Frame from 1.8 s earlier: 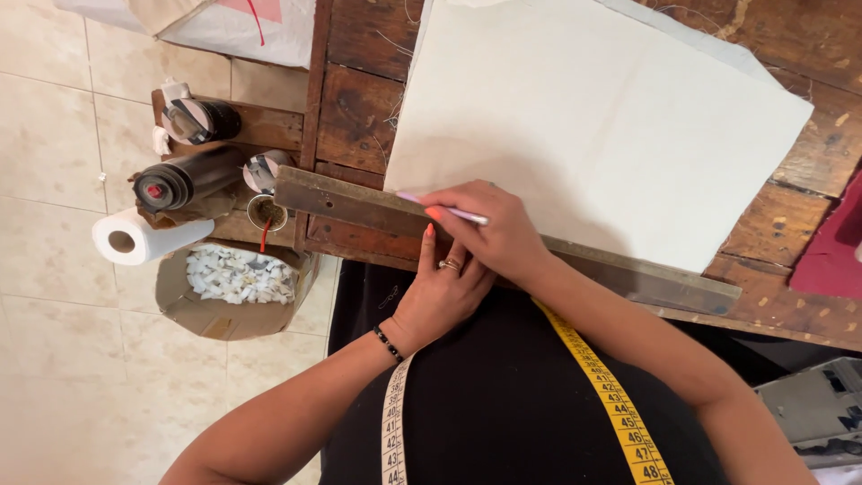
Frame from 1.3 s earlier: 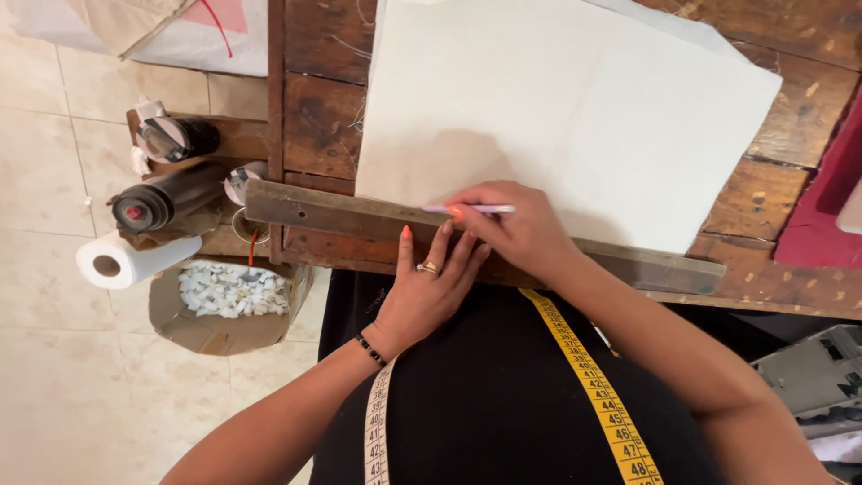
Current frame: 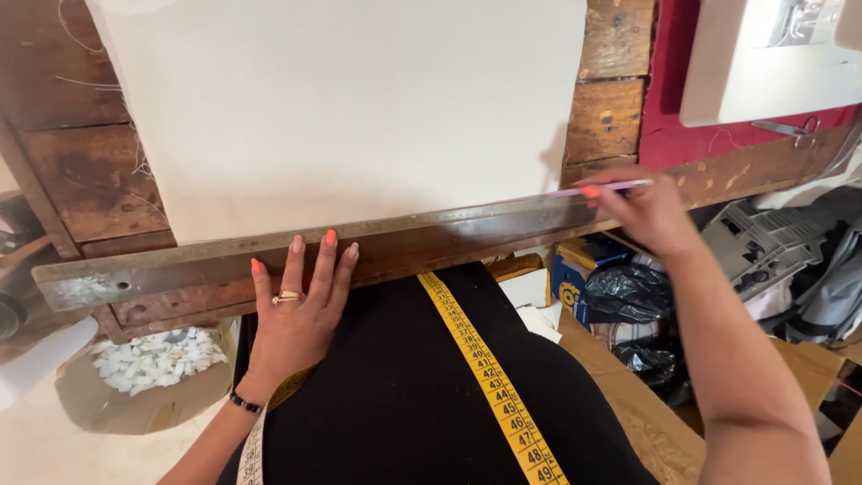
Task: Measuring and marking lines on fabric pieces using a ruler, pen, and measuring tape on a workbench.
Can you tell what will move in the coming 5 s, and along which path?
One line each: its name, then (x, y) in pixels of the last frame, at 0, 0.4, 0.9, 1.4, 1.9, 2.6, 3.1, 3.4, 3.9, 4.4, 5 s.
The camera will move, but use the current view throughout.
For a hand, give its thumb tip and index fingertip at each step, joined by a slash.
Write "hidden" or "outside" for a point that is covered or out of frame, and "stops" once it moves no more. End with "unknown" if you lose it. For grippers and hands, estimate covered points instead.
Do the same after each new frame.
long brown ruler: (330, 252) (338, 249) (442, 271) (348, 315) (356, 301) (512, 152) (501, 200) (517, 201) (517, 185) (509, 173) (512, 179)
lilac pen: (601, 189) (588, 226) (588, 268) (557, 305) (482, 329) (572, 281) (542, 294) (531, 281) (535, 282) stops
left hand: (295, 294)/(359, 247) (324, 280)/(348, 248) (303, 292)/(307, 298) (283, 336)/(280, 335) (317, 287)/(319, 312) (271, 266)/(231, 206) (296, 278)/(280, 218) (537, 171)/(556, 69) (535, 155)/(533, 40) (536, 158)/(541, 44) (529, 163)/(536, 37)
right hand: (592, 194)/(583, 189) (571, 233)/(575, 188) (580, 261)/(578, 253) (547, 307)/(545, 289) (467, 320)/(459, 305) (548, 277)/(550, 260) (523, 288)/(513, 284) (515, 274)/(510, 274) (522, 275)/(517, 276) stops

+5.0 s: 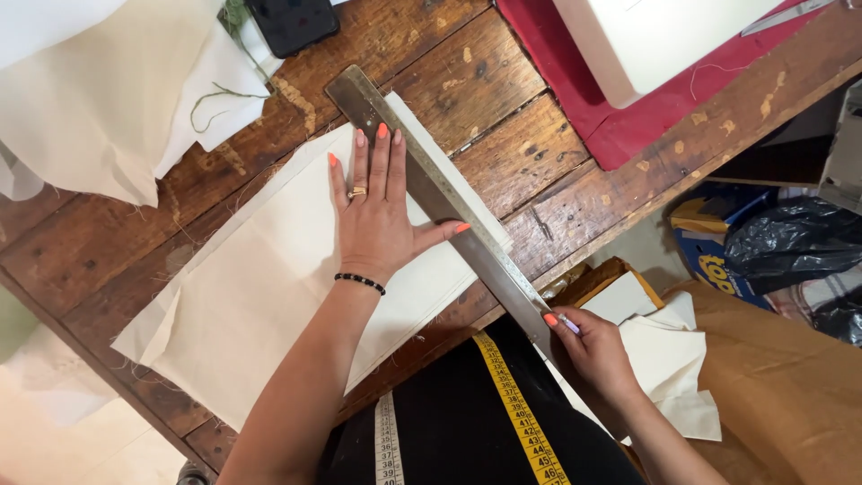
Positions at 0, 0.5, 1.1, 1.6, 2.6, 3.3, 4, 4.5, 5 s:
long brown ruler: (471, 242) (471, 244) (473, 243) (472, 244) (467, 241) (467, 243) (473, 246) (438, 273) (368, 441)
lilac pen: (568, 323) (568, 323) (570, 318) (570, 320) (426, 125) (468, 182) (623, 314) (585, 369) (476, 390)
right hand: (550, 321)/(546, 313) (553, 318)/(549, 310) (557, 318)/(551, 311) (555, 319)/(550, 311) (429, 118)/(416, 112) (468, 178)/(455, 170) (609, 304)/(605, 314) (562, 360)/(570, 347) (469, 392)/(456, 390)

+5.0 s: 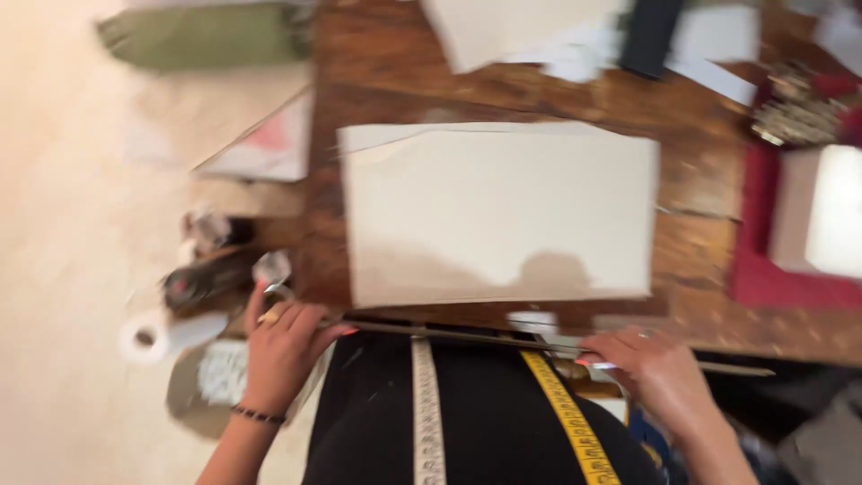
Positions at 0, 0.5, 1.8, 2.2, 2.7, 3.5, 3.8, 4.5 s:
long brown ruler: (498, 339) (487, 317) (423, 317) (408, 326) (399, 316) stops
lilac pen: (602, 365) (602, 336) (466, 142) (431, 104) (417, 101) (413, 94) stops
left hand: (351, 326)/(323, 323) (351, 315)/(314, 311) (430, 387)/(402, 365) (423, 397)/(403, 373) (418, 367)/(391, 343) (414, 362)/(389, 335) stops
right hand: (591, 363)/(582, 355) (594, 334)/(579, 325) (462, 136)/(457, 142) (421, 130)/(409, 133) (400, 125)/(381, 102) (393, 120)/(381, 95) stops

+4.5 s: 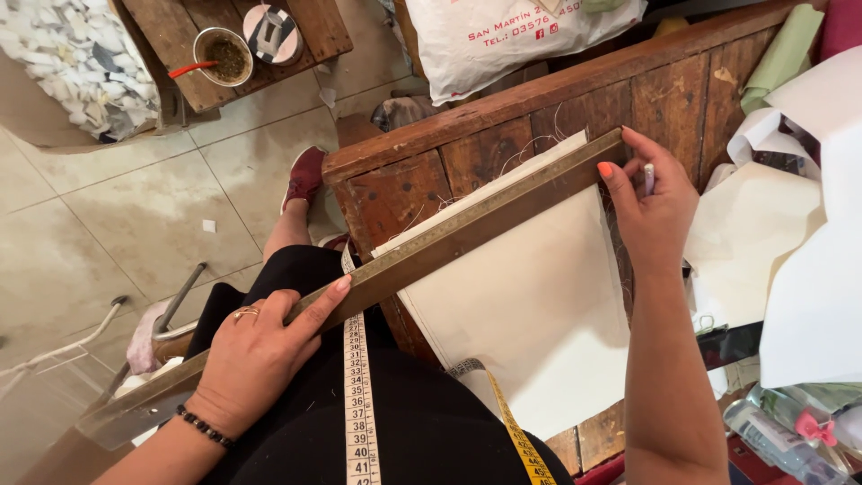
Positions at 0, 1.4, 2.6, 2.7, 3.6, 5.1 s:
long brown ruler: (368, 282) (368, 282) (366, 279) (362, 279) (471, 344) (584, 282)
lilac pen: (648, 179) (434, 241) (732, 194) (753, 252) outside (611, 421)
left hand: (317, 320)/(340, 284) (317, 318)/(342, 283) (316, 322)/(340, 281) (317, 327)/(335, 279) (427, 305)/(485, 321) (521, 159)/(552, 123)
right hand: (605, 163)/(625, 134) (440, 232)/(425, 243) (806, 188)/(725, 184) (818, 251)/(757, 239) (538, 471)/(529, 483) (590, 397)/(626, 400)

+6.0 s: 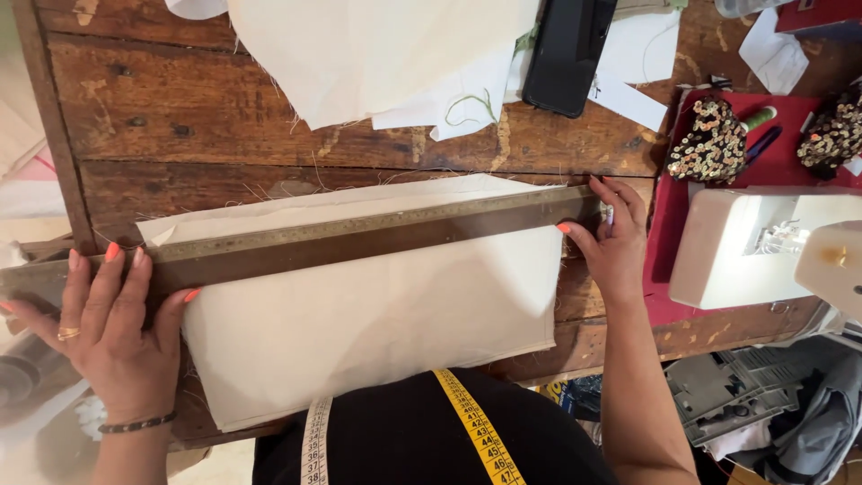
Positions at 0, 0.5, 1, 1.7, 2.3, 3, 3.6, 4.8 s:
long brown ruler: (330, 241) (341, 241) (366, 236) (355, 232) (349, 263) (343, 245) (361, 150) (361, 150)
lilac pen: (607, 220) (611, 222) (614, 216) (613, 206) (504, 345) (356, 238) (336, 413) outside
yellow and white measuring tape: (317, 439) (317, 439) (317, 439) (317, 439) (317, 439) (317, 439) outside outside
left hand: (188, 289)/(146, 257) (189, 286)/(144, 252) (184, 283)/(144, 255) (184, 276)/(145, 245) (174, 364)/(166, 400) (314, 424)/(311, 388) outside outside
right hand: (567, 223)/(594, 183) (565, 225)/(595, 185) (567, 226)/(595, 187) (562, 216)/(593, 180) (471, 355)/(465, 332) (344, 265)/(333, 225) (307, 454)/(289, 432) outside

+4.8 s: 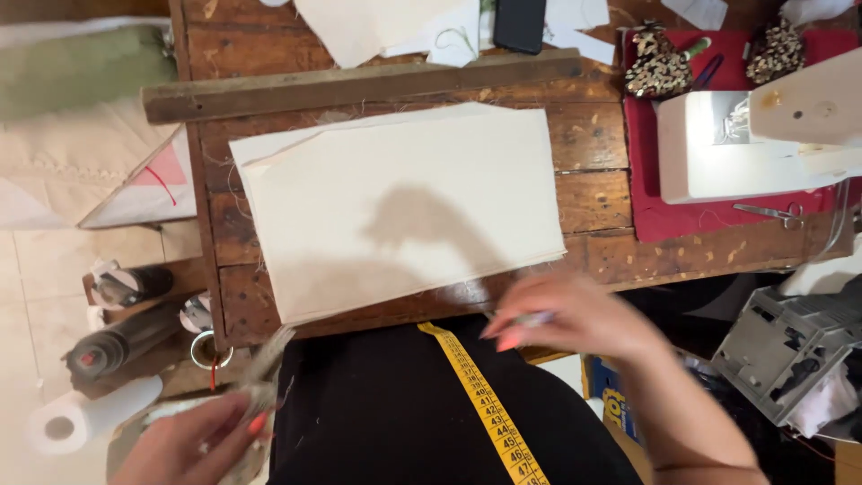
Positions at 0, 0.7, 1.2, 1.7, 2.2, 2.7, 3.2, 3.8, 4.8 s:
lilac pen: (532, 321) (485, 298) (551, 290) (558, 275) (542, 273) (563, 263) (559, 261) (557, 276) (553, 272)
yellow and white measuring tape: (263, 377) (412, 282) (485, 272) (498, 261) (496, 277) (514, 271) (511, 270) (516, 283) (515, 285)
left hand: (259, 426)/(251, 423) (439, 218)/(455, 212) (497, 161)/(486, 180) (511, 152)/(496, 147) (529, 207)/(535, 165) (527, 200)/(523, 150) (524, 194)/(522, 147) (530, 189)/(524, 143) (532, 190)/(519, 143)
right hand: (500, 343)/(489, 334) (449, 299)/(467, 329) (526, 275)/(517, 289) (536, 268)/(540, 292) (521, 263)/(522, 282) (543, 249)/(532, 263) (539, 248)/(529, 263) (536, 271)/(564, 299) (532, 269)/(558, 296)

